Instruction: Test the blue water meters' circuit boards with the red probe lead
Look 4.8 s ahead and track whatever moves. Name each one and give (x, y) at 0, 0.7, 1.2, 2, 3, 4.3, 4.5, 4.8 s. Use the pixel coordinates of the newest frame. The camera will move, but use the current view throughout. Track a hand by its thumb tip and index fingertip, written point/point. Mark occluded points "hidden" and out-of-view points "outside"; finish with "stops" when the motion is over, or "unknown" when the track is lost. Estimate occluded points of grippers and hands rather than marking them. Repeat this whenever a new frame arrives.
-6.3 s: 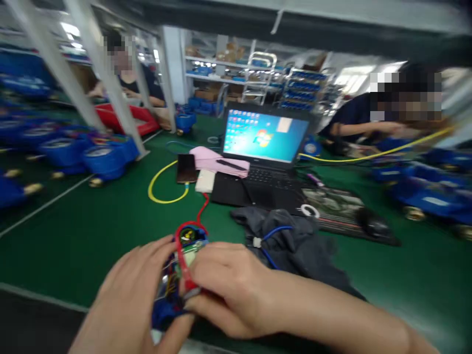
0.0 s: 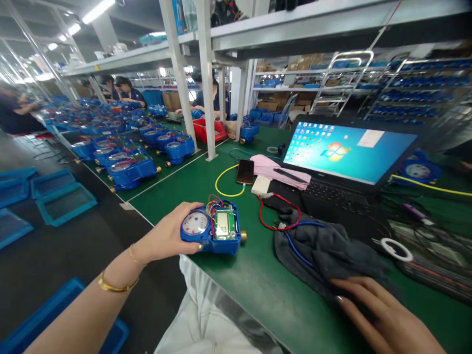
blue water meter with open circuit board: (212, 228) (251, 270) (249, 268) (247, 272) (250, 276) (248, 269) stops
red probe lead: (284, 202) (284, 202) (284, 202) (270, 197) (287, 245) (274, 262) (274, 262) (269, 267)
left hand: (200, 243)/(203, 205) (240, 297)/(245, 234) (242, 286)/(241, 234) (237, 284)/(233, 229) (277, 312)/(258, 241) (279, 320)/(254, 247) (279, 318)/(255, 246) (267, 302)/(256, 243)
right hand: (343, 303)/(330, 288) (320, 263)/(312, 264) (352, 224)/(354, 239) (274, 191)/(271, 190) (279, 278)/(274, 274) (267, 286)/(263, 291) (267, 286)/(262, 293) (267, 286)/(265, 297)

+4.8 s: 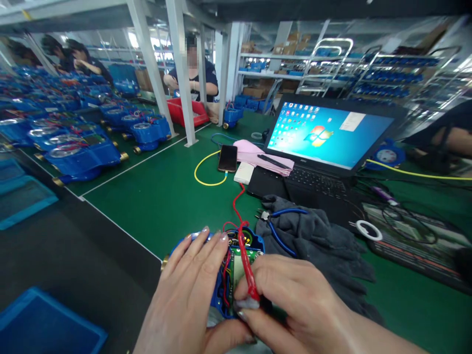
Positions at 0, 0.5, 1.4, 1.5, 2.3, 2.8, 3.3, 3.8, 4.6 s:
red probe lead: (248, 270) (247, 269) (252, 273) (259, 265) (257, 262) (255, 263) (249, 267) (247, 265) (251, 255)
left hand: (245, 314)/(233, 244) (244, 310)/(234, 241) (256, 328)/(230, 246) (258, 323)/(230, 245) (259, 319)/(229, 243) (259, 314)/(229, 242) (255, 312)/(229, 242) (250, 310)/(227, 244) (260, 319)/(229, 245)
right hand: (245, 298)/(242, 313) (246, 294)/(241, 315) (249, 303)/(245, 313) (251, 297)/(247, 307) (248, 295)/(246, 304) (249, 295)/(244, 303) (246, 295)/(242, 308) (247, 293)/(243, 309) (250, 291)/(237, 292)

